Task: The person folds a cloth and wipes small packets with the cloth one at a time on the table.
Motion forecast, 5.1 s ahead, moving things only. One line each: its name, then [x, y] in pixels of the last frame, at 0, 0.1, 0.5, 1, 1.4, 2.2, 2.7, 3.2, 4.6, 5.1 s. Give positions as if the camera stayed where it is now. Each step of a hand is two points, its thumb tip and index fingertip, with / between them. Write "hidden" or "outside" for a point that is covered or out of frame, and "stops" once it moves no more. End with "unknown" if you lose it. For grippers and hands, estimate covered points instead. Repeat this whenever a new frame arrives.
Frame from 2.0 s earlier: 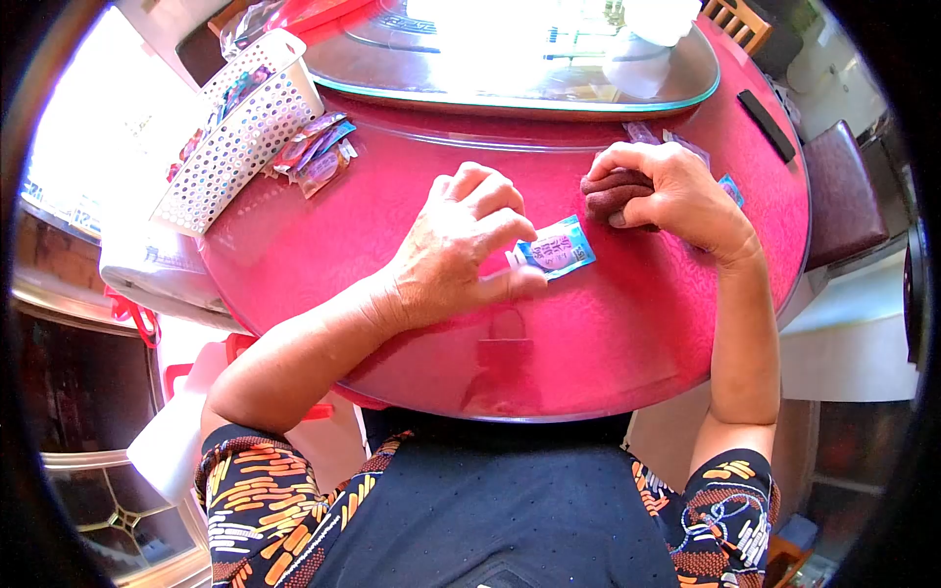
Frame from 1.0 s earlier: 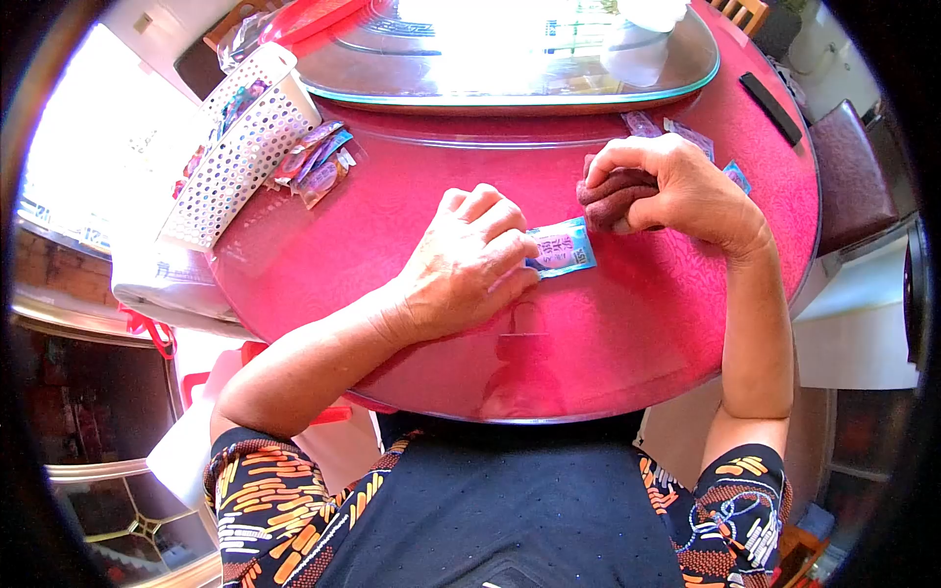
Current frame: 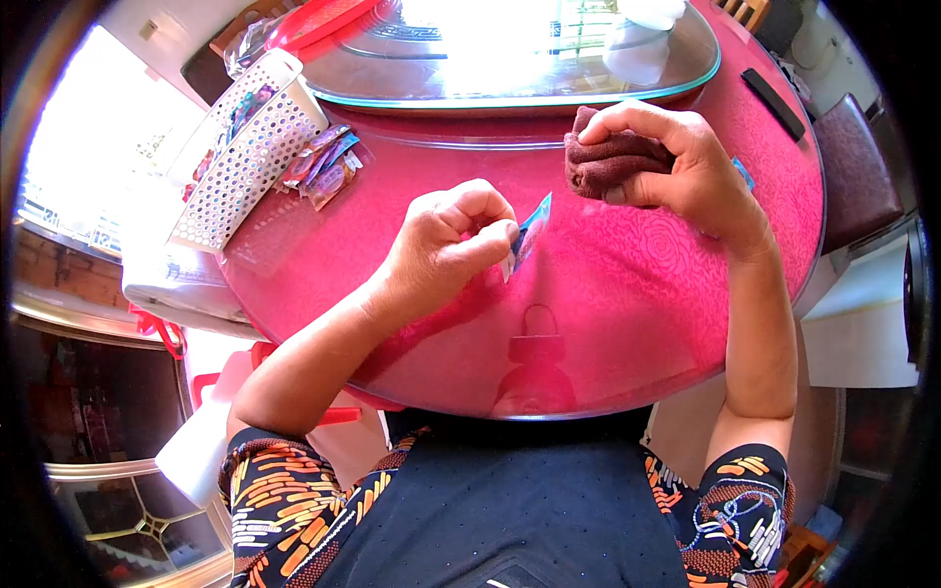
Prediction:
dark brown folded cloth: [610, 159] [604, 164] [550, 195] [539, 237] [596, 193] [606, 191] [742, 79] [704, 91] [547, 182] [542, 231]
small blue packet: [529, 234] [533, 230] [528, 244] [506, 254] [527, 202] hidden hidden hidden hidden hidden
small purple packet: hidden hidden hidden [647, 161] [647, 161] [647, 161] [647, 161] [645, 165] [535, 235] [514, 249]
left hand: [508, 229]/[506, 232] [500, 227]/[498, 227] [497, 234]/[494, 222] [499, 233]/[492, 222] [533, 261]/[548, 235] [370, 176]/[350, 167] [431, 174]/[427, 151] [617, 250]/[629, 198] [494, 249]/[499, 228] [494, 248]/[503, 229]
right hand: [618, 187]/[587, 144] [607, 196]/[578, 151] [561, 204]/[531, 178] [556, 245]/[527, 228] [610, 207]/[587, 178] [621, 211]/[600, 181] [744, 60]/[743, 42] [699, 66]/[695, 51] [551, 204]/[525, 177] [556, 244]/[530, 230]

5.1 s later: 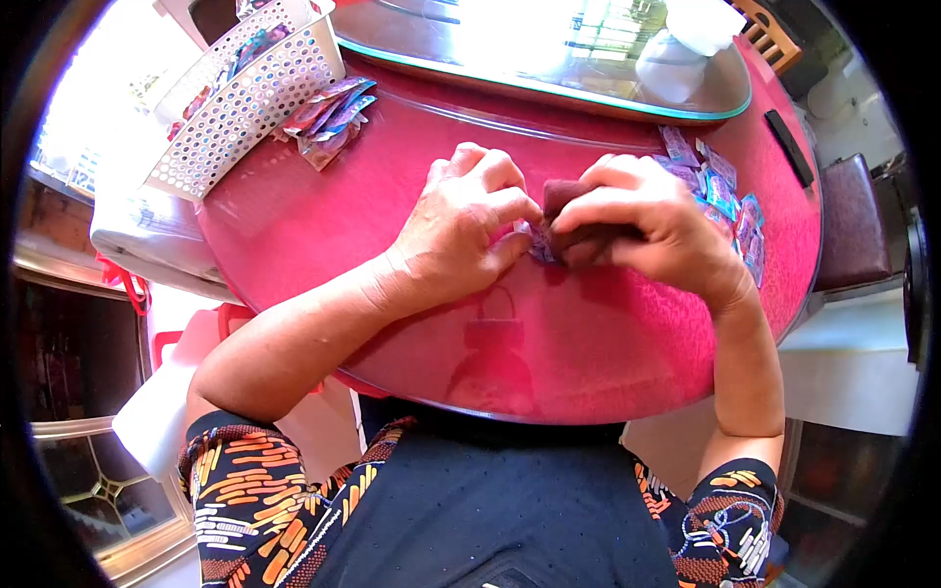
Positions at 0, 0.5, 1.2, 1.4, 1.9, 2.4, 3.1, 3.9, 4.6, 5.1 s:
dark brown folded cloth: [582, 231] [628, 211] [626, 213] [614, 211] [601, 233] [580, 252] [591, 261] [626, 216] [634, 260] [657, 223]
small purple packet: [538, 243] [559, 256] [567, 266] [565, 268] [563, 268] [538, 272] [556, 265] [577, 257] [582, 261] [592, 263]
left hand: [518, 238]/[534, 220] [527, 233]/[540, 220] [532, 268]/[538, 246] [522, 265]/[533, 240] [517, 276]/[530, 237] [521, 277]/[532, 236] [536, 275]/[549, 246] [539, 275]/[547, 236] [535, 275]/[549, 237] [540, 287]/[562, 261]
right hand: [592, 247]/[573, 228] [639, 243]/[610, 197] [637, 238]/[606, 199] [619, 241]/[597, 195] [615, 243]/[590, 219] [599, 272]/[567, 237] [607, 286]/[577, 250] [644, 230]/[617, 207] [652, 270]/[628, 253] [671, 245]/[642, 213]

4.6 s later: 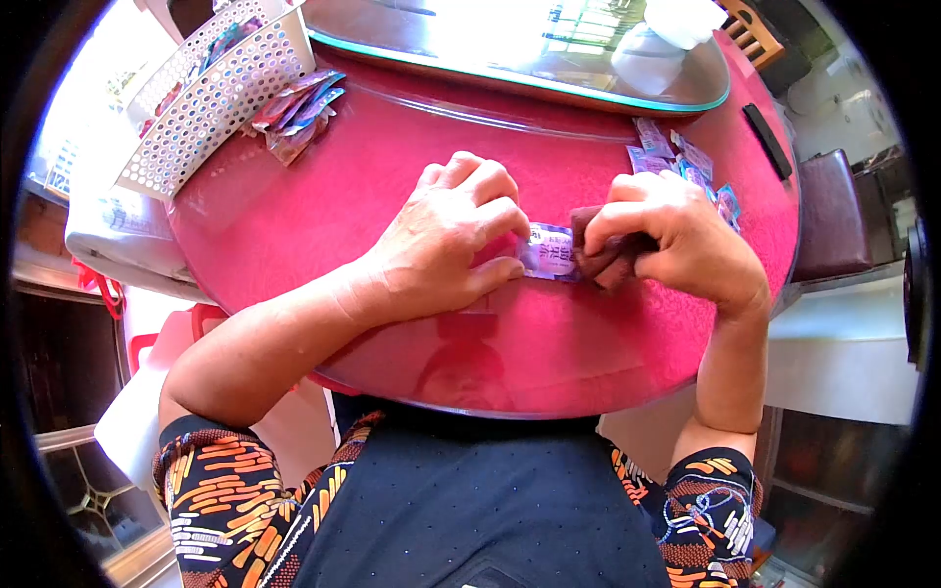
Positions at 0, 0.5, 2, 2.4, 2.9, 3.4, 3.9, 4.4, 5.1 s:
dark brown folded cloth: [606, 251] [629, 214] [556, 273] [596, 233] [582, 270] [616, 249] [578, 243] [563, 255] [578, 254]
small purple packet: [551, 253] [558, 254] [507, 284] [558, 268] [534, 264] [542, 272] [538, 267] [522, 259] [537, 274]
left hand: [504, 267]/[518, 229] [510, 280]/[531, 253] [504, 300]/[502, 257] [515, 298]/[536, 253] [511, 269]/[522, 235] [514, 283]/[525, 253] [503, 262]/[506, 244] [492, 256]/[502, 237] [499, 255]/[498, 244]
right hand: [624, 261]/[600, 245] [644, 236]/[614, 204] [579, 283]/[546, 260] [607, 257]/[583, 213] [590, 290]/[573, 242] [622, 274]/[599, 227] [592, 260]/[570, 220] [572, 269]/[550, 235] [592, 274]/[564, 247]

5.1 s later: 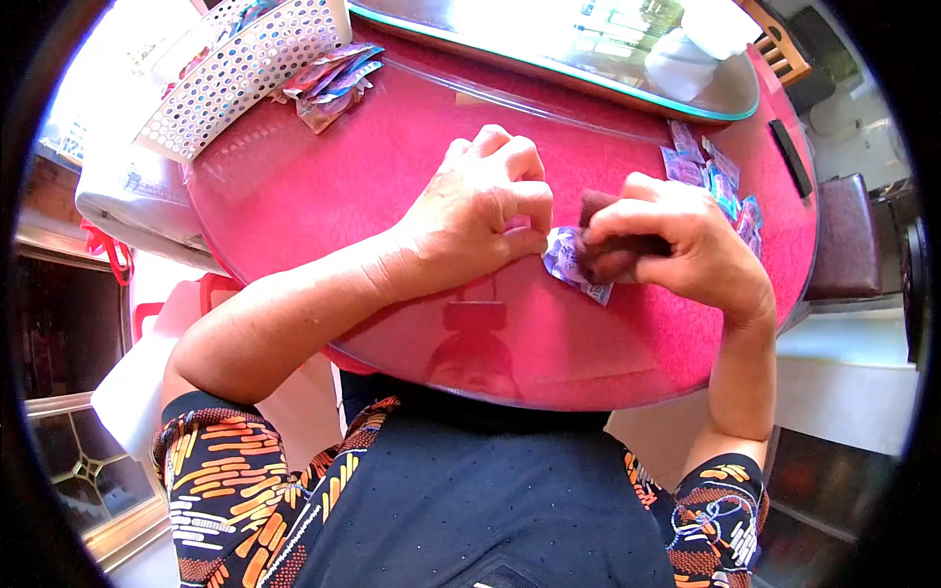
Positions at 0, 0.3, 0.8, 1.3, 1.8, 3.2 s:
dark brown folded cloth: [613, 247] [581, 263] [598, 278] [593, 285] [596, 234] [656, 223]
small purple packet: [570, 263] [565, 260] [556, 254] [555, 253] [576, 271] [575, 208]
left hand: [533, 241]/[535, 230] [532, 236]/[534, 225] [532, 240]/[534, 228] [528, 236]/[532, 225] [533, 239]/[532, 227] [546, 266]/[565, 250]
right hand: [625, 268]/[600, 238] [603, 278]/[564, 253] [616, 296]/[583, 272] [611, 305]/[578, 275] [613, 254]/[586, 203] [655, 244]/[641, 199]

